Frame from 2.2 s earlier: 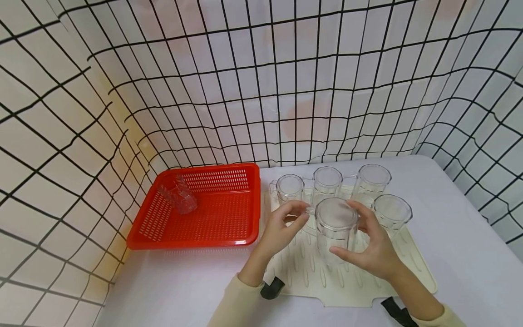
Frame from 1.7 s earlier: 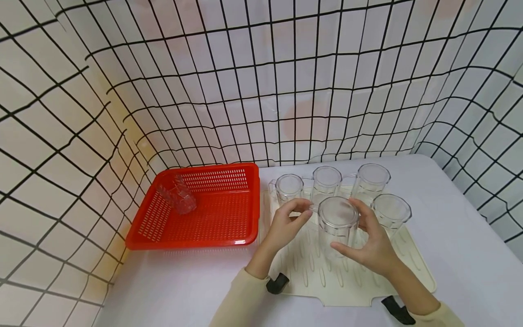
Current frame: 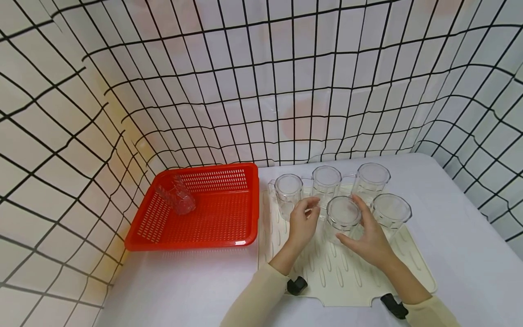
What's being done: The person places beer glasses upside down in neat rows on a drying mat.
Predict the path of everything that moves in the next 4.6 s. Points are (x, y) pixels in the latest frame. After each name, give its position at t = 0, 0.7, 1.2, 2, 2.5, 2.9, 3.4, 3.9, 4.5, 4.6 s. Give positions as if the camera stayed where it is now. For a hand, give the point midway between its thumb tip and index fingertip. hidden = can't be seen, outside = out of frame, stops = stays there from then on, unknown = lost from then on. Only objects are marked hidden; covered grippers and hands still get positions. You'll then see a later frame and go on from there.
left hand: (322, 203) (320, 203) (319, 201) (305, 204) (280, 204) (236, 198) (201, 196) (190, 200) (193, 197) (194, 197)
right hand: (348, 215) (349, 212) (351, 211) (359, 216) (371, 227) (374, 243) (389, 247) (394, 250) stops

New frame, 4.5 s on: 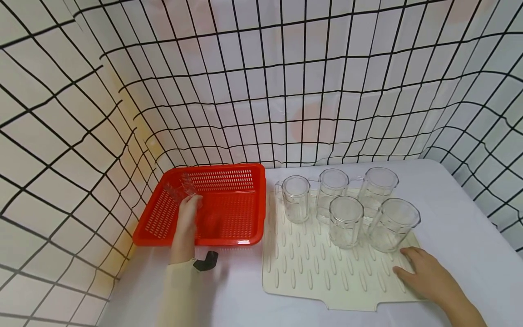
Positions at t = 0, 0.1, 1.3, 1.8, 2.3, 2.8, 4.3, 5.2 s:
clear glass beer mug: (183, 191) (183, 192) (196, 200) (200, 202) (207, 192) (213, 190) (265, 194) (290, 202)
left hand: (200, 196) (202, 195) (193, 196) (193, 195) (197, 191) (200, 195) (241, 200) (261, 205)

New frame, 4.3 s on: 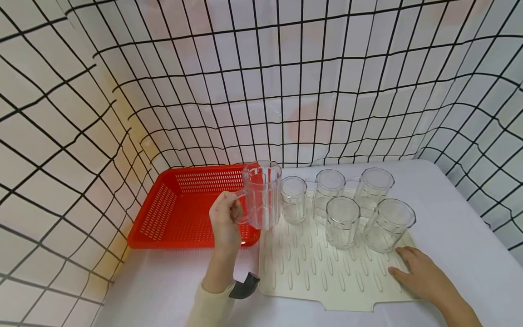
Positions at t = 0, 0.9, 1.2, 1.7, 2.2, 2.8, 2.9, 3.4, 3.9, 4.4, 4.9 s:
clear glass beer mug: (262, 195) (286, 204) (288, 205) (294, 207) (300, 214) (305, 239) (305, 242) (304, 244) (306, 242) (308, 238) (307, 236)
left hand: (237, 201) (258, 206) (261, 207) (265, 209) (269, 216) (277, 233) (276, 236) (277, 238) (272, 212) (280, 209) (286, 213)
right hand: (395, 256) (382, 261) (352, 256) (317, 237) (314, 229) (309, 223) (308, 222) (305, 224) (313, 219) (320, 216) (316, 222)

